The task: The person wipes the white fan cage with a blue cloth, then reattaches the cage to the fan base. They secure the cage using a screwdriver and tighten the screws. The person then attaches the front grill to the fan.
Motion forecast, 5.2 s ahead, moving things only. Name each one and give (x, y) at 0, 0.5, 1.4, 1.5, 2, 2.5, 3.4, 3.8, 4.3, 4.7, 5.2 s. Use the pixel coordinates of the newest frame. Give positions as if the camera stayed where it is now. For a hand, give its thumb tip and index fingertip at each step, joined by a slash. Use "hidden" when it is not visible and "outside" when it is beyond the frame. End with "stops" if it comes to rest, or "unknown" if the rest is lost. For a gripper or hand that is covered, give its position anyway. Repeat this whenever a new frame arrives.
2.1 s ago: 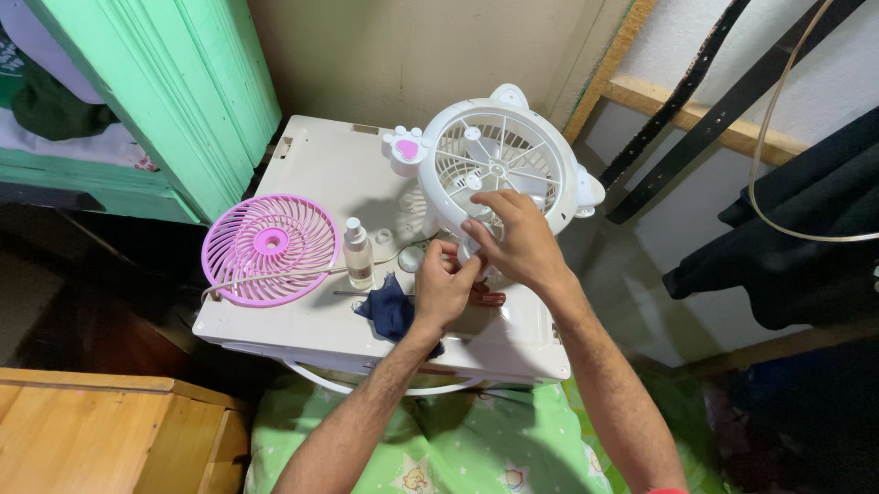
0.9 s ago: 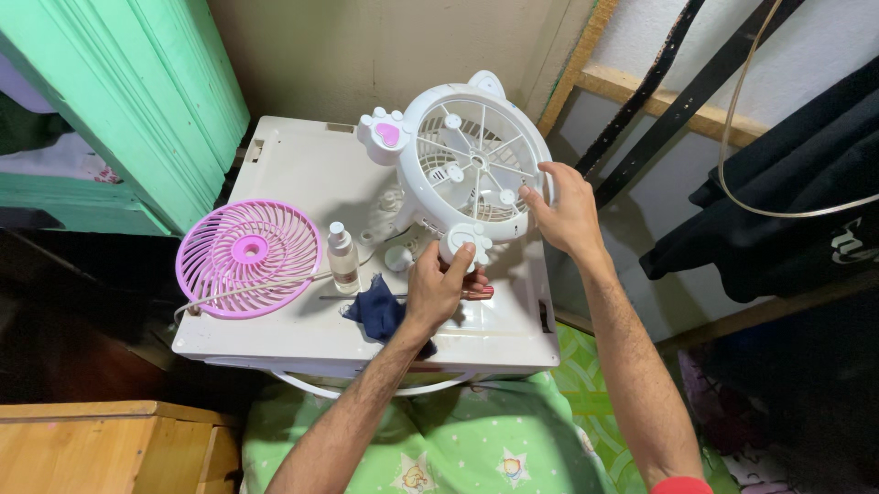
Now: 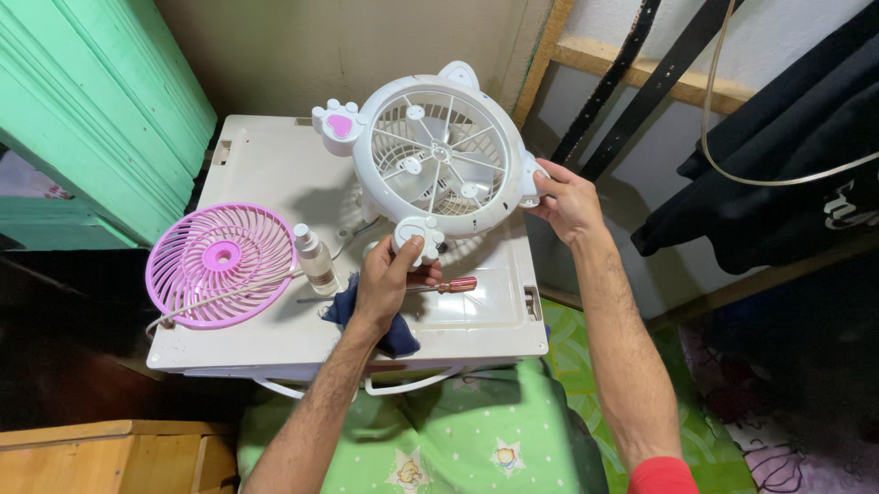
white fan cage with ears: (437, 162) (439, 158) (441, 164) (439, 165) (441, 171) (441, 172) (435, 165) (433, 155) (406, 119) (402, 102) (393, 95)
white spoked fan front frame with ears and paws: (441, 152) (443, 150) (441, 149) (440, 152) (443, 155) (442, 154) (436, 125) (423, 107) (408, 59) (399, 4) outside
left hand: (416, 239)/(427, 245) (429, 247)/(379, 206) (502, 269)/(489, 252) (501, 263)/(485, 251) (488, 248)/(483, 251) (490, 263)/(458, 268) (463, 178)/(478, 143) (441, 145)/(461, 112) (411, 91)/(435, 47) (396, 43)/(402, 7) (387, 37)/outside
right hand: (538, 172)/(533, 162) (539, 174)/(532, 169) (528, 212)/(524, 205) (521, 222)/(524, 212) (507, 242)/(516, 231) (499, 242)/(514, 224) (509, 170)/(503, 161) (465, 170)/(490, 106) (452, 96)/(466, 57) (452, 42)/(457, 23) (437, 25)/(444, 6)

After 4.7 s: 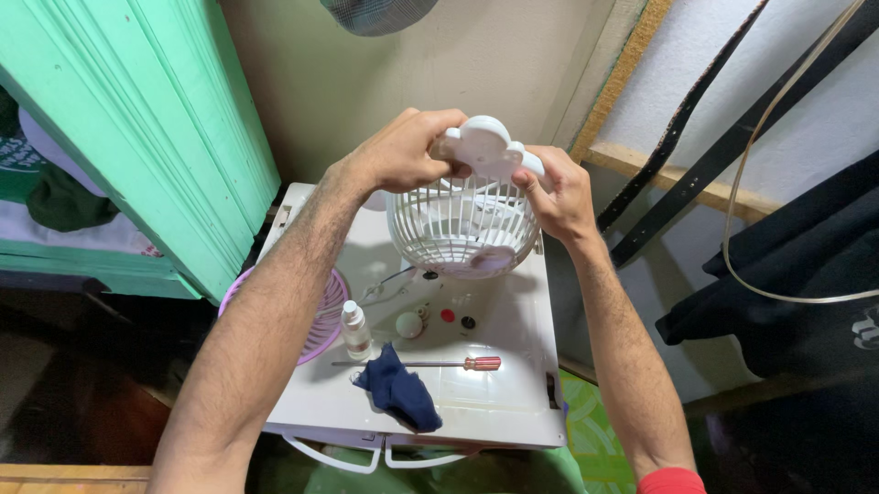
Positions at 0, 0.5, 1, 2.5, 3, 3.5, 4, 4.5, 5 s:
white fan cage with ears: (463, 217) (455, 208) (448, 213) (398, 197) (390, 198) (385, 200) (373, 201) (369, 203) (356, 197)
white spoked fan front frame with ears and paws: (470, 140) (462, 128) (444, 133) (397, 132) (386, 131) (379, 132) (354, 137) (347, 137) (330, 130)
small black round knob: (430, 274) (430, 274) (430, 274) (419, 262) (425, 290) stops
left hand: (464, 172)/(471, 143) (457, 165)/(459, 135) (442, 171)/(441, 139) (375, 178)/(359, 143) (359, 181)/(342, 149) (352, 185)/(333, 155) (327, 197)/(310, 176) (321, 204)/(303, 183) (309, 198)/(291, 178)
right hand: (513, 175)/(516, 153) (500, 157)/(506, 138) (482, 156)/(492, 134) (417, 268)/(419, 264) (426, 285)/(430, 289) (412, 276)/(415, 275) (434, 300)/(425, 291) (427, 303)/(422, 300) (384, 252)/(383, 245)

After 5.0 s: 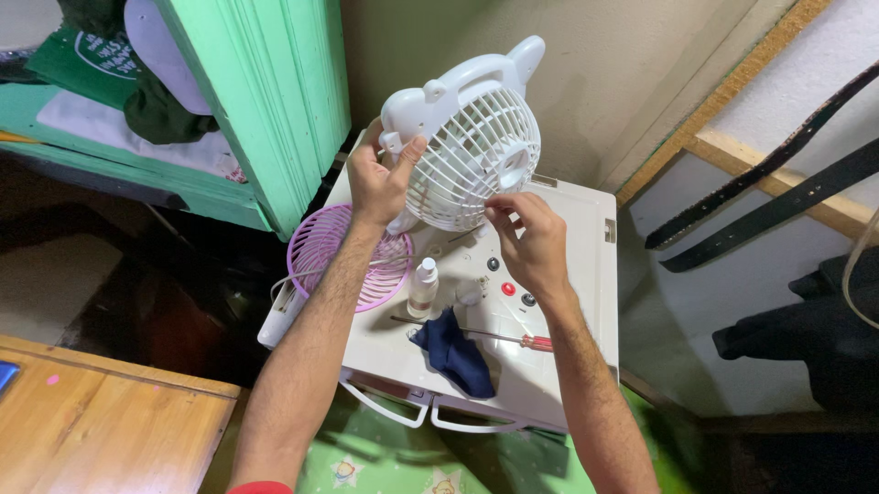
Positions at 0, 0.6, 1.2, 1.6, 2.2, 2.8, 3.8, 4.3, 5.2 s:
white fan cage with ears: (467, 148) (452, 132) (446, 123) (449, 124) (447, 126) (449, 134) (452, 145) (444, 153) (443, 152)
left hand: (422, 141)/(405, 117) (392, 110)/(382, 87) (383, 96)/(363, 69) (386, 97)/(380, 78) (390, 99)/(384, 81) (401, 114)/(394, 87) (460, 77)/(456, 64) (463, 79)/(455, 69) (464, 92)/(457, 69)
right hand: (488, 209)/(488, 201) (454, 165)/(459, 160) (436, 146)/(440, 142) (442, 140)/(448, 137) (468, 120)/(473, 118) (486, 100)/(488, 93) (479, 91)/(483, 81) (472, 93)/(478, 93) (474, 94)/(480, 96)

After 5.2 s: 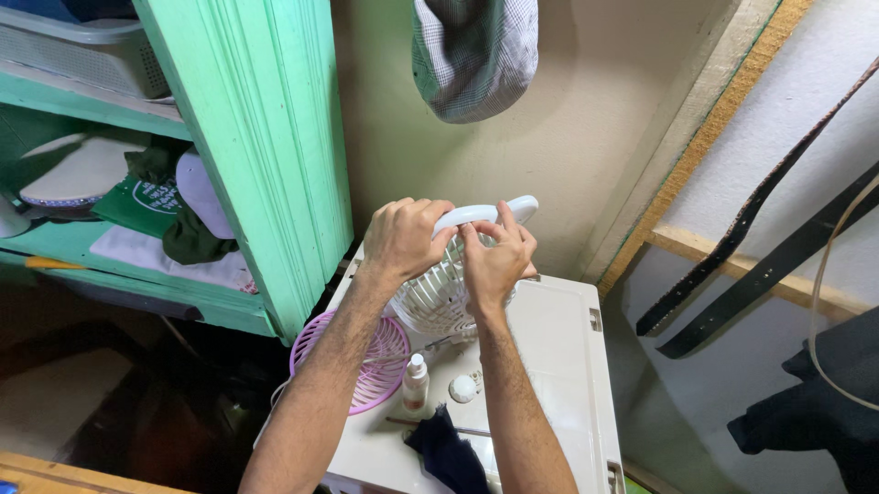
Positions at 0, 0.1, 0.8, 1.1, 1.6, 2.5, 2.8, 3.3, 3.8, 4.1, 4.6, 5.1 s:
white fan cage with ears: (439, 279) (441, 278) (445, 281) (455, 278) (471, 280) (480, 281) (483, 283) (485, 284) (517, 257) (524, 259) (543, 264) (544, 271)
white spoked fan front frame with ears and paws: (460, 214) (462, 215) (466, 211) (469, 205) (483, 211) (483, 220) (489, 222) (496, 221) (525, 188) hidden hidden hidden
left hand: (454, 231)/(447, 213) (456, 232)/(449, 214) (455, 229)/(452, 212) (459, 222)/(454, 202) (479, 225)/(478, 206) (481, 235)/(480, 215) (484, 238)/(482, 218) (488, 232)/(490, 215) (520, 260)/(519, 226) (523, 318)/(517, 242) (529, 317)/(526, 242) (539, 302)/(528, 239)
right hand: (463, 229)/(469, 230) (464, 230)/(468, 228) (461, 225)/(469, 223) (465, 218)/(475, 220) (486, 226)/(497, 208) (491, 237)/(503, 212) (496, 237)/(505, 215) (504, 230)/(516, 218) (568, 223)/(580, 221) (593, 230)/(601, 237) (618, 250)/(618, 263) (614, 264)/(608, 285)

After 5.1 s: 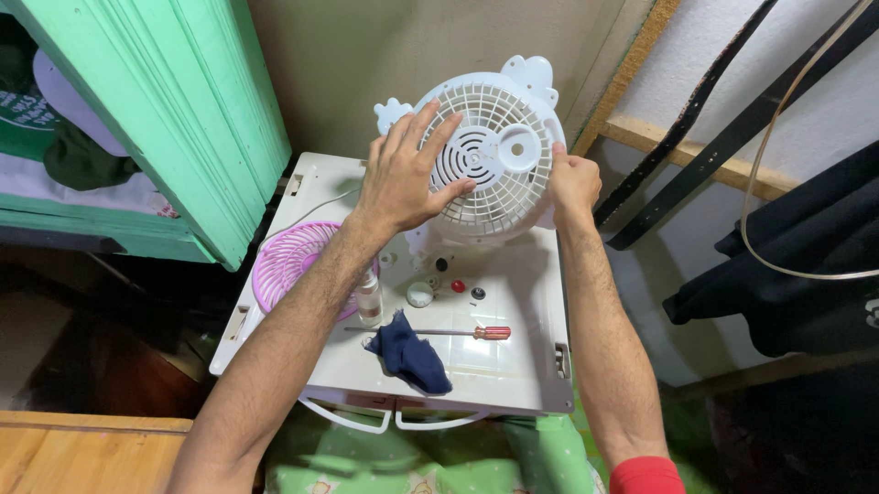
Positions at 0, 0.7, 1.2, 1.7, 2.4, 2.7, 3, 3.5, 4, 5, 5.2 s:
white fan cage with ears: (481, 158) (488, 158) (486, 143) (483, 190) (491, 225) (490, 237) (486, 248) (487, 264) (487, 266) (491, 274) (491, 274)
white spoked fan front frame with ears and paws: hidden hidden (483, 58) (488, 142) (496, 187) (492, 196) (491, 203) (491, 226) (495, 230) (494, 211) (503, 187)
left hand: (473, 190)/(456, 119) (466, 203)/(448, 136) (467, 203)/(411, 165) (469, 225)/(448, 214) (484, 262)/(466, 244) (491, 275)/(462, 254) (495, 293)/(466, 265) (472, 314)/(439, 278) (474, 327)/(446, 285) (480, 340)/(440, 302) (489, 288)/(475, 269)
right hand: (557, 143)/(552, 168) (570, 152)/(561, 170) (576, 124)/(581, 128) (551, 172)/(571, 158) (550, 217)/(570, 201) (555, 228)/(572, 216) (546, 252)/(569, 237) (542, 288)/(558, 265) (548, 320)/(538, 266) (561, 299)/(557, 246) (571, 274)/(570, 229)

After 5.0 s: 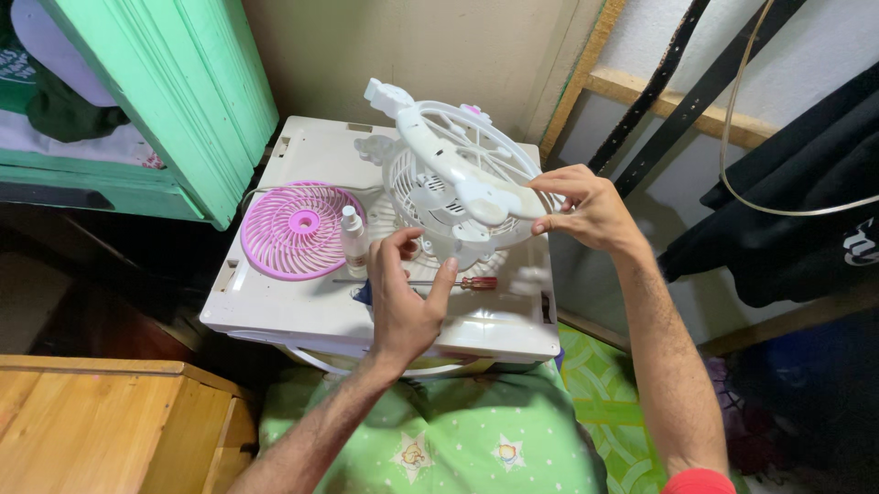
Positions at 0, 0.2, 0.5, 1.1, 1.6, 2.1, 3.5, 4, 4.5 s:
white fan cage with ears: (456, 203) (456, 203) (472, 196) (463, 200) (454, 215) (452, 219) (467, 200) stops
white spoked fan front frame with ears and paws: (467, 154) (475, 130) (493, 92) (502, 85) (498, 86) (499, 90) (482, 123) (471, 175) (473, 178)
left hand: (452, 267)/(414, 233) (460, 219)/(446, 202) (473, 160)/(467, 153) (467, 129)/(464, 124) (457, 126)/(460, 127) (455, 131)/(455, 133) (408, 162)/(397, 161) (410, 199)/(403, 197) (441, 237)/(435, 232)
right hand: (531, 235)/(527, 187) (540, 211)/(539, 170) (554, 173)/(553, 139) (552, 119)/(547, 97) (554, 109)/(544, 96) (553, 115)/(541, 104) (541, 198)/(536, 157) (526, 261)/(516, 215) (526, 263)/(519, 218)

